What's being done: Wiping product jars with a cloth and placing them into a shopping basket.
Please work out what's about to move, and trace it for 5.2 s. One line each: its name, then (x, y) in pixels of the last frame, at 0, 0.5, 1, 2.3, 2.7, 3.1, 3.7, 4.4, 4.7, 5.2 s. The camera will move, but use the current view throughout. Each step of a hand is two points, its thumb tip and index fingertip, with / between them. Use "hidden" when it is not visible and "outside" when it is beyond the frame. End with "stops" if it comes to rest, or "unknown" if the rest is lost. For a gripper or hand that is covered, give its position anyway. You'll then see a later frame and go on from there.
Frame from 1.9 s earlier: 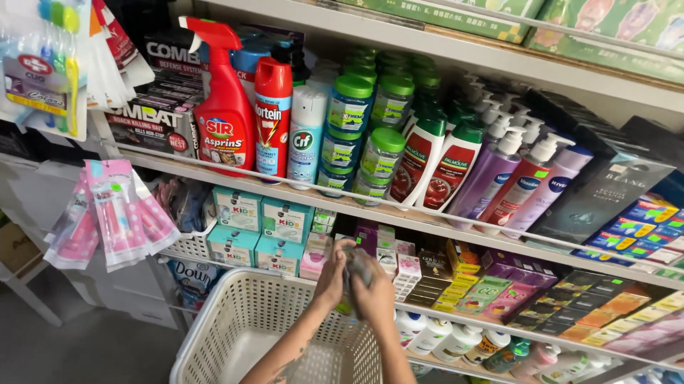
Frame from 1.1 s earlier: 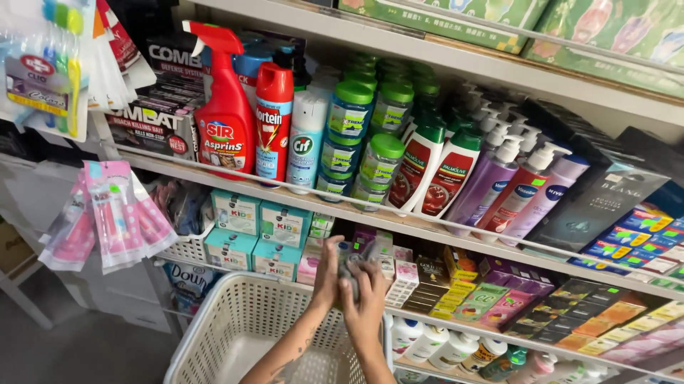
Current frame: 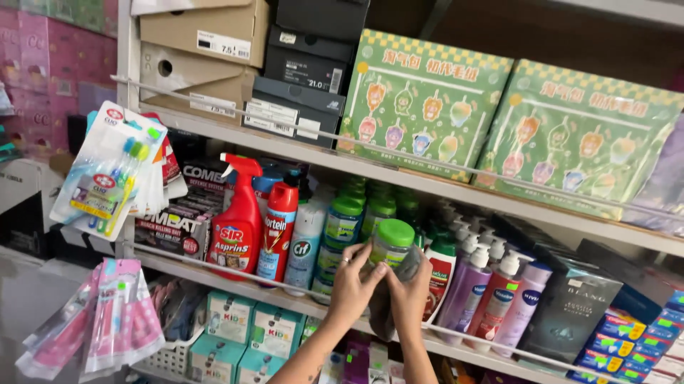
green-lidded gel jar: (391, 245) (384, 233) stops
grey cloth: (391, 290) (391, 273) (382, 286) (374, 310) (372, 312) (368, 319) (372, 333) outside outside outside
left hand: (384, 267)/(372, 244) (376, 263)/(367, 231) (369, 264)/(368, 229) (357, 303)/(360, 265) (354, 299)/(344, 267) (341, 299)/(324, 271) (350, 314)/(337, 279) outside outside outside
right hand: (383, 266)/(413, 248) (382, 262)/(403, 242) (375, 279)/(401, 248) (369, 303)/(388, 277) (369, 301)/(390, 277) (367, 318)/(382, 289) (363, 320)/(380, 291) outside outside outside

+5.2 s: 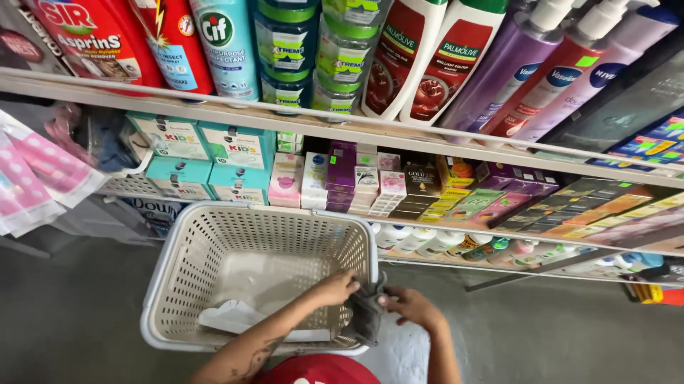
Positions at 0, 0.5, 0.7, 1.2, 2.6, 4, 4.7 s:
grey cloth: (367, 309) hidden hidden hidden (346, 312) stops
Palmolive bottle with green cap: (398, 59) (398, 59) (398, 59) (405, 78) (246, 304) (244, 288) hidden
Palmolive bottle with green cap: (449, 66) (449, 66) (449, 66) (453, 95) (265, 298) (252, 287) hidden
left hand: (358, 283)/(355, 277) (390, 110)/(400, 70) (410, 8)/outside (397, 57)/(433, 1) (248, 293)/(242, 278) (239, 288)/(246, 269) (370, 128)/(384, 89)
right hand: (381, 300)/(382, 299) (437, 161)/(439, 139) (472, 19)/outside (456, 98)/(487, 51) (254, 300)/(272, 290) (246, 301)/(256, 274) (408, 88)/(410, 54)

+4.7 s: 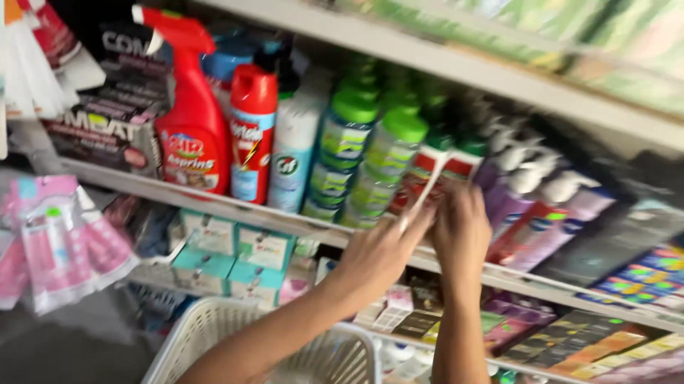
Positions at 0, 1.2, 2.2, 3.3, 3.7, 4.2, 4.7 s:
Palmolive bottle with green cap: (423, 176) (458, 259) outside hidden hidden hidden hidden
Palmolive bottle with green cap: (457, 173) (511, 250) outside hidden hidden hidden hidden
Palmolive bottle with green cap: hidden (429, 157) (429, 157) (429, 157) (429, 157) (442, 161) (450, 316)
Palmolive bottle with green cap: hidden (462, 161) (462, 161) (462, 161) (462, 161) (475, 180) (512, 300)
left hand: (407, 240)/(421, 213) (431, 252)/(462, 230) outside/(267, 382) (418, 229)/(429, 206) (436, 142)/(447, 104) (445, 157)/(455, 153) (443, 299)/(467, 287)
right hand: (436, 212)/(439, 190) (508, 266)/(551, 246) outside (444, 212)/(446, 198) (464, 131)/(460, 104) (452, 182)/(473, 169) (493, 314)/(551, 294)

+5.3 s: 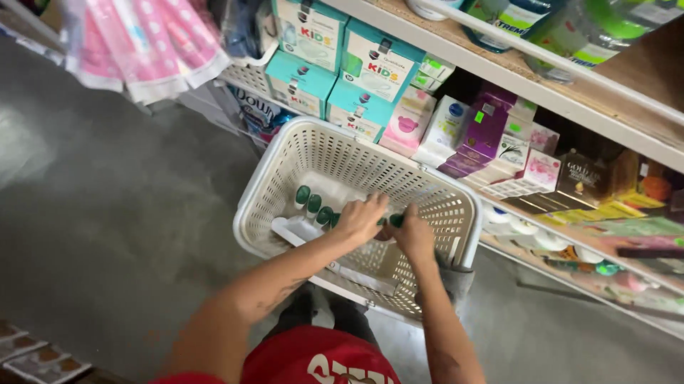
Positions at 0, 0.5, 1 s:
Palmolive bottle with green cap: (379, 226) (354, 219) (350, 231)
Palmolive bottle with green cap: (397, 223) (372, 221) (365, 235)
left hand: (379, 221)/(381, 199) (360, 225)/(359, 219) (359, 225)/(358, 223)
right hand: (388, 227)/(407, 215) (364, 226)/(374, 220) (364, 237)/(367, 224)

